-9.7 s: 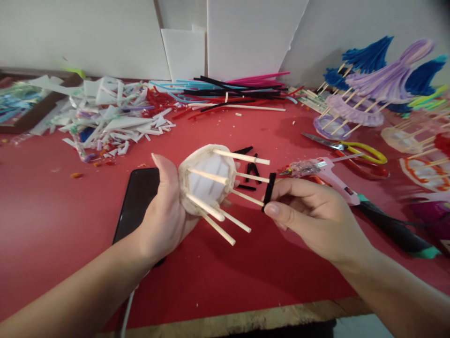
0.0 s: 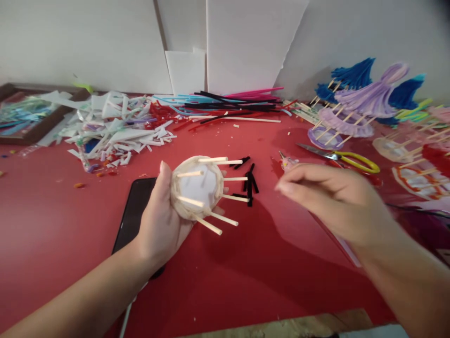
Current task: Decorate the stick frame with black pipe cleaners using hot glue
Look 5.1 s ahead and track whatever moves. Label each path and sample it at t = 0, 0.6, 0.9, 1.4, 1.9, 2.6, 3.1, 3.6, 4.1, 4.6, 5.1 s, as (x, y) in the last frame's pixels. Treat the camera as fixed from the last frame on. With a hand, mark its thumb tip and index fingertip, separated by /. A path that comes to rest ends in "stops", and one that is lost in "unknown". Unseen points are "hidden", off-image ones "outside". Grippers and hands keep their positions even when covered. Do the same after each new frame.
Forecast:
round frame with wooden sticks: (200, 190) (210, 197) (211, 198) (210, 198) (210, 198) (209, 197) (210, 197) (211, 199) (211, 199) (210, 198) (209, 196)
short black pipe cleaner piece: (250, 190) (259, 204) (262, 207) (261, 207) (262, 205) (262, 203) (264, 203) (266, 208) (266, 210) (263, 207) (263, 206)
left hand: (166, 163)/(210, 163) (177, 160)/(225, 172) (184, 159)/(228, 173) (184, 161)/(226, 172) (178, 160)/(225, 173) (176, 159)/(227, 176) (177, 163)/(229, 174) (178, 162)/(227, 172) (179, 162)/(229, 174) (176, 161)/(228, 175) (174, 166)/(223, 167)
right hand: (278, 183)/(280, 195) (255, 213)/(258, 217) (259, 212)/(264, 217) (258, 213)/(264, 217) (259, 214)/(263, 211) (263, 219)/(263, 218) (262, 220)/(262, 219) (267, 213)/(269, 219) (260, 218)/(267, 220) (256, 215)/(263, 223) (262, 220)/(259, 210)

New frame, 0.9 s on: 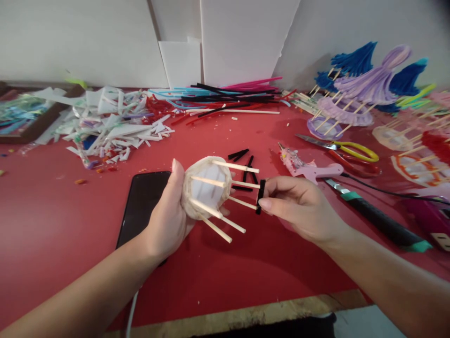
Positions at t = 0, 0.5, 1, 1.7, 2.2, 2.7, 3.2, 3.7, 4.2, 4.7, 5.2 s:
round frame with wooden sticks: (210, 190) (209, 189) (209, 189) (207, 189) (209, 189) (210, 191) (210, 191) (209, 189) (208, 187) (196, 183) (202, 179)
short black pipe cleaner piece: (260, 197) (259, 197) (260, 195) (260, 193) (262, 193) (263, 197) (263, 199) (261, 196) (261, 196) (239, 172) (244, 167)
left hand: (182, 151)/(226, 165) (181, 152)/(224, 164) (176, 153)/(223, 165) (174, 151)/(225, 168) (175, 156)/(227, 166) (176, 155)/(225, 164) (177, 155)/(227, 166) (174, 153)/(226, 167) (173, 159)/(221, 159) (176, 161)/(208, 164) (194, 165)/(209, 166)
right hand: (257, 202)/(262, 207) (256, 203)/(262, 206) (257, 204)/(261, 200) (261, 209)/(261, 207) (260, 209)/(260, 208) (264, 202)/(266, 208) (258, 207)/(264, 208) (254, 205)/(261, 211) (260, 209)/(257, 200) (304, 157)/(301, 173) (315, 150)/(312, 159)

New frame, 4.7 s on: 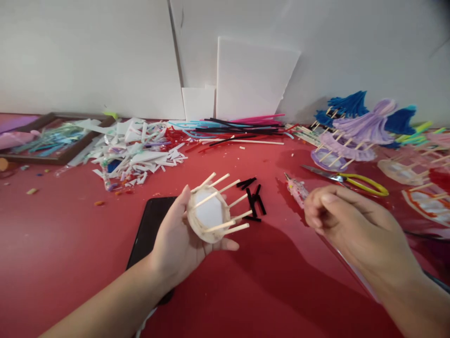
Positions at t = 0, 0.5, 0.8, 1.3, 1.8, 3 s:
round frame with wooden sticks: (211, 212) (217, 209) (217, 215) (224, 216) (220, 208) (209, 212)
short black pipe cleaner piece: (252, 204) (257, 200) (261, 207) (275, 213) (257, 223) (223, 249)
pink hot glue gun: (299, 192) (299, 192) (311, 203) (308, 192) (445, 181) hidden
left hand: (193, 189)/(223, 195) (211, 195)/(224, 197) (195, 186)/(228, 191) (236, 252)/(240, 214) (205, 184)/(234, 192) (181, 185)/(212, 169)
right hand: (314, 194)/(312, 208) (325, 186)/(322, 193) (339, 211)/(319, 190) (323, 199)/(312, 181) (376, 178)/(377, 206) unknown

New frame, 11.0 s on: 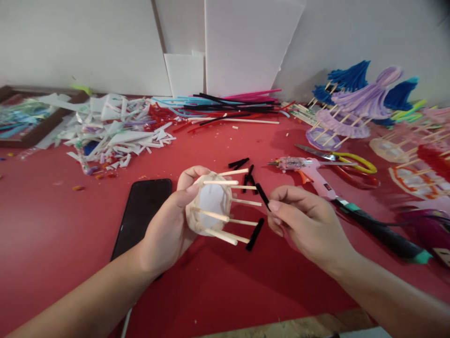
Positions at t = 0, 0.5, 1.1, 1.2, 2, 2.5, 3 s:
short black pipe cleaner piece: (255, 234) (255, 236) (254, 234) (254, 236) (255, 237) (254, 246) (256, 251)
short black pipe cleaner piece: (263, 197) (263, 199) (261, 197) (261, 198) (262, 198) (266, 205) (269, 211)
left hand: (206, 181)/(205, 177) (202, 180)/(207, 178) (198, 180)/(206, 178) (198, 180)/(206, 177) (204, 178)/(208, 178) (194, 178)/(208, 178) (197, 180)/(214, 182)
right hand: (267, 200)/(273, 210) (263, 202)/(271, 212) (265, 209)/(268, 215) (264, 211)/(268, 216) (262, 212)/(269, 223) (272, 228)/(274, 187) (269, 229)/(266, 191)

